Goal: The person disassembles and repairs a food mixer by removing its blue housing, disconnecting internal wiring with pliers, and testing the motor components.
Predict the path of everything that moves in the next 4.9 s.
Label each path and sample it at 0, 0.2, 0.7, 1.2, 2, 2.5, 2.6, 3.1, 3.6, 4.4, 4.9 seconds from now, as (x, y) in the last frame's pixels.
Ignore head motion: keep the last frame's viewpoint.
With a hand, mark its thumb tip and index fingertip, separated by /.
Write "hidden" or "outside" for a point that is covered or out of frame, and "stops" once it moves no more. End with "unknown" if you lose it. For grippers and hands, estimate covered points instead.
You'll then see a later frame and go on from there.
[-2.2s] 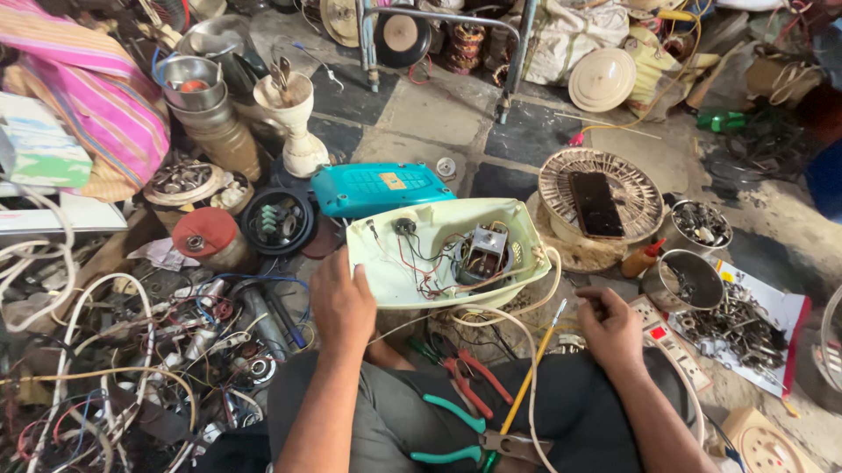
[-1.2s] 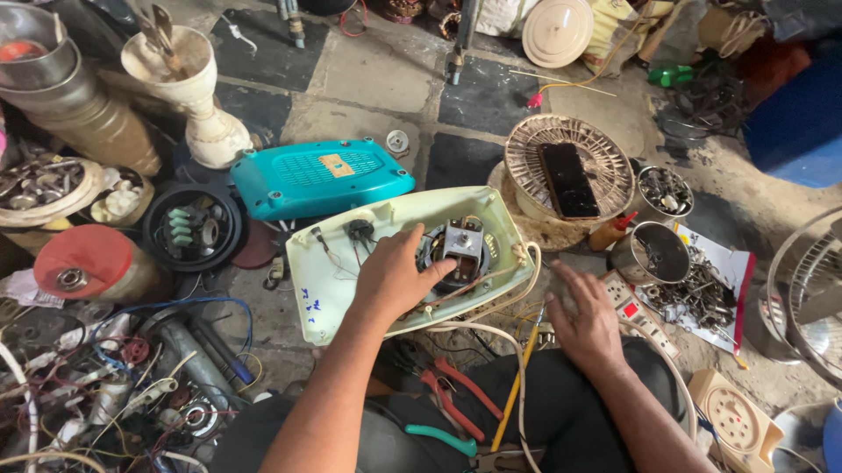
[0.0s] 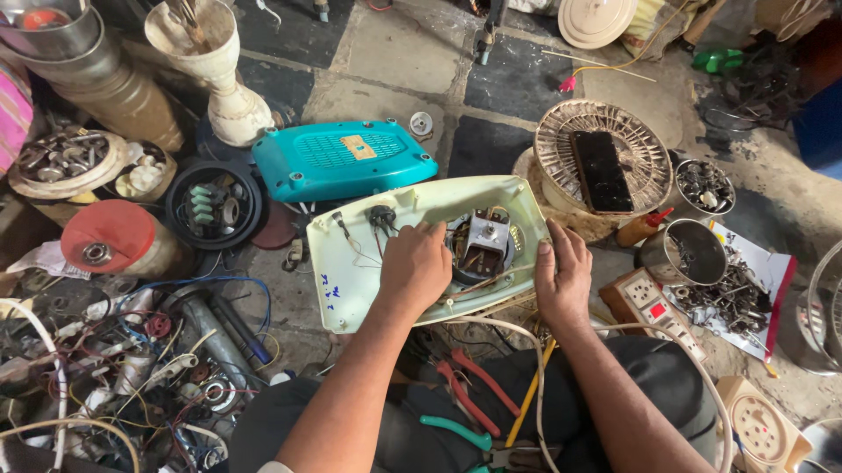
teal vented mixer base cover: (343, 159) (343, 159) (343, 159) (343, 159) (343, 159) (334, 150) (338, 151) (342, 153) (324, 102) (409, 99) (414, 94)
left hand: (442, 244)/(441, 227) (446, 247)/(442, 230) (433, 249)/(434, 242) (440, 245)/(435, 245) (128, 203)/(141, 198) (316, 168)/(249, 156) (312, 164)/(250, 158) (311, 160)/(270, 151) (264, 120)/(228, 116) (275, 102)/(278, 145) (273, 96)/(278, 161)
right hand: (545, 245)/(554, 222) (542, 248)/(551, 223) (540, 245)/(549, 221) (537, 243)/(545, 217) (532, 238)/(542, 213) (532, 240)/(542, 216) (536, 240)/(546, 216) (536, 241)/(546, 217) (537, 242)/(545, 219) (568, 38)/(556, 66) (596, 31)/(584, 58)

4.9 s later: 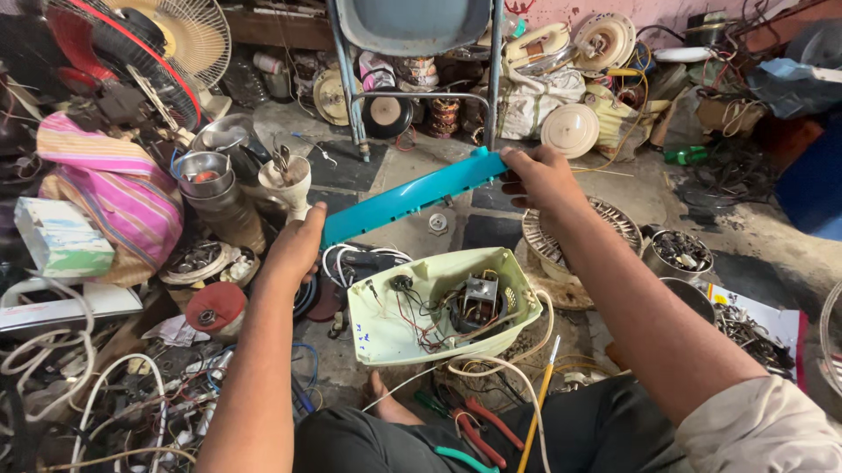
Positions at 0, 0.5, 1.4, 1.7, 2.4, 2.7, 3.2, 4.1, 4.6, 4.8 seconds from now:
teal vented mixer base cover: (410, 197) (418, 187) (387, 138) (410, 105) (404, 227) (433, 266) (428, 281) (422, 253) (434, 294) (442, 305)
left hand: (321, 203)/(323, 244) (337, 205)/(333, 218) (357, 160)/(346, 165) (362, 127)/(351, 134) (338, 260)/(305, 251) (367, 307)/(336, 292) (365, 327)/(331, 308) (398, 308)/(401, 272) (407, 347)/(413, 322) (412, 357)/(425, 334)
right hand: (507, 148)/(512, 164) (506, 155)/(505, 154) (552, 188)/(552, 179) (563, 170)/(567, 160) (514, 247)/(517, 232) (513, 285)/(509, 269) (527, 287)/(514, 288) (545, 248)/(521, 248) (529, 234)/(526, 228) (497, 251)/(491, 255)

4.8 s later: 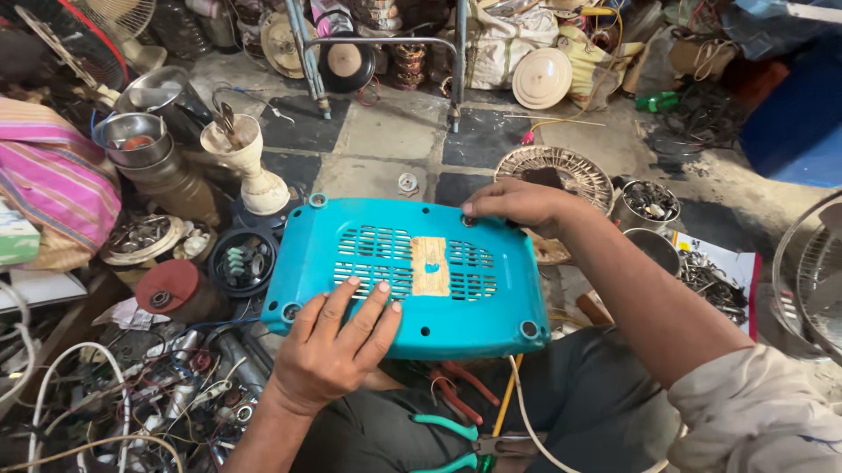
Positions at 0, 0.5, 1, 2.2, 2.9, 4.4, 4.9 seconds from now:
teal vented mixer base cover: (408, 273) (407, 269) (411, 196) (389, 230) (401, 236) (410, 262) (415, 263)
left hand: (379, 329)/(391, 304) (377, 322)/(388, 298) (326, 250)/(337, 208) (310, 280)/(314, 251) (322, 282)/(331, 259) (324, 304)/(338, 275) (328, 310)/(341, 277)
right hand: (468, 208)/(462, 212) (472, 212)/(463, 211) (534, 170)/(513, 184) (460, 435)/(448, 414) (573, 340)/(566, 324) (460, 355)/(443, 337) (453, 361)/(461, 355)

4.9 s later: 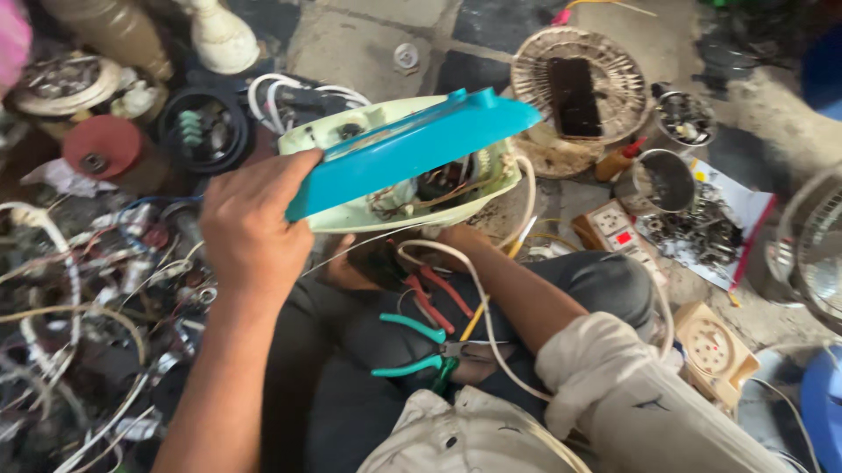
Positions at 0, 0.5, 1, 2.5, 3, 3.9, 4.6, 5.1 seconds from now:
teal vented mixer base cover: (410, 148) (401, 158) (399, 145) (355, 140) (376, 158) (386, 184) (360, 173) (360, 173)
yellow test wires with probes: hidden (526, 218) (771, 246) (583, 313) (544, 251) (598, 317) (558, 299) (417, 263)
left hand: (296, 194)/(314, 154) (297, 200)/(315, 160) (303, 185)/(321, 154) (300, 185)/(324, 158) (343, 195)/(357, 172) (395, 265)/(392, 223) (474, 329)/(475, 344) (371, 264)/(396, 270)
right hand: (434, 263)/(442, 256) (524, 215)/(519, 197) (765, 143)/(771, 157) (559, 384)/(563, 364) (521, 329)/(544, 274) (615, 352)/(607, 345) (583, 351)/(572, 318) (641, 316)/(644, 304)

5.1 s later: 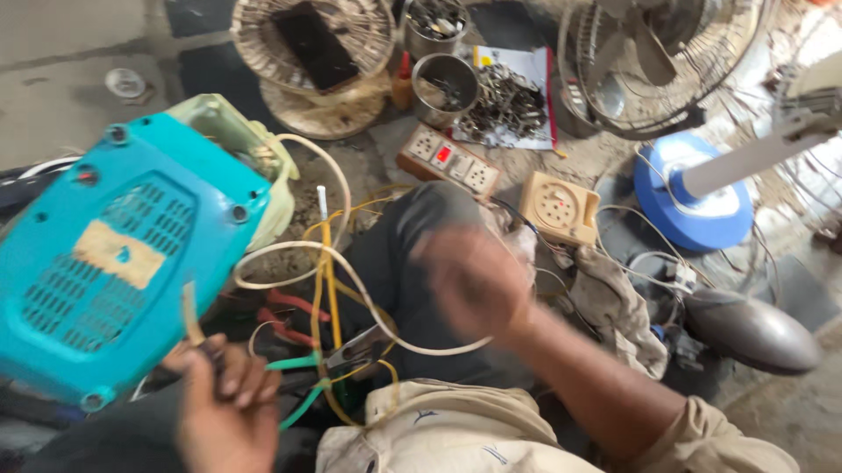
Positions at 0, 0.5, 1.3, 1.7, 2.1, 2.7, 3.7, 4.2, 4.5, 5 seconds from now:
yellow test wires with probes: (204, 344) (108, 374) (104, 392) (113, 402) (130, 389) (144, 382) (363, 213) (382, 259) (387, 291) (391, 279)
left hand: (187, 357)/(217, 346) (96, 398)/(128, 382) (100, 408)/(115, 390) (101, 418)/(115, 388) (118, 401)/(130, 374) (133, 387)/(146, 366) (345, 214)/(362, 206) (369, 237)/(377, 237) (370, 250)/(377, 247) (366, 262)/(377, 251)
right hand: (440, 261)/(432, 252) (510, 267)/(503, 251) (530, 334)/(516, 312) (487, 229)/(492, 228) (487, 231)/(500, 224) (500, 203)/(497, 204) (418, 226)/(406, 208) (437, 277)/(436, 264) (497, 228)/(507, 215) (494, 183)/(486, 200)

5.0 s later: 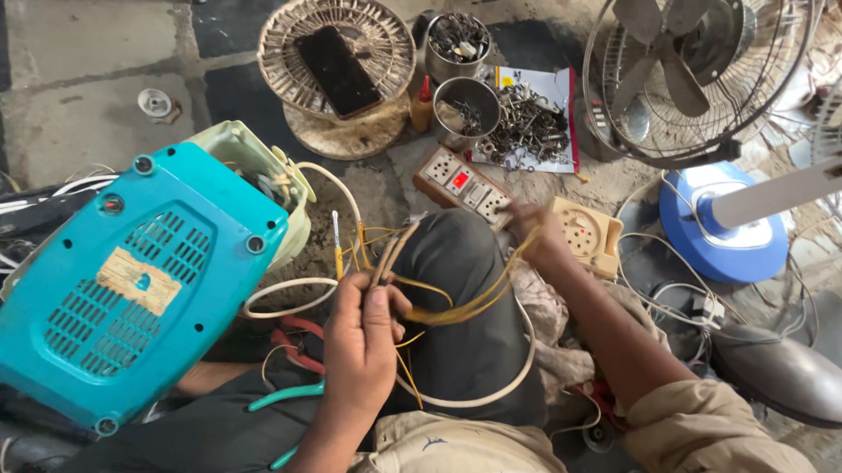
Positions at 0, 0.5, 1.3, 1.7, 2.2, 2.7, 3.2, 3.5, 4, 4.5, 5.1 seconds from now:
yellow test wires with probes: (401, 302) (160, 374) (170, 375) (190, 365) (255, 334) (337, 362) (332, 356) (319, 355) (322, 370) (294, 293) (363, 242)
left hand: (378, 291)/(389, 279) (144, 387)/(153, 373) (146, 390)/(172, 372) (166, 373)/(184, 364) (245, 339)/(252, 330) (227, 339)/(245, 326) (219, 345)/(239, 335) (227, 334)/(247, 320) (207, 347)/(229, 325) (274, 307)/(281, 282) (152, 365)/(120, 322)
right hand: (510, 208)/(501, 222) (501, 197)/(503, 193) (517, 189)/(513, 186) (524, 222)/(507, 194) (272, 373)/(253, 326) (356, 280)/(347, 265) (356, 272)/(348, 276) (323, 305)/(306, 274) (327, 301)/(305, 282) (306, 315)/(299, 305) (373, 244)/(367, 238)

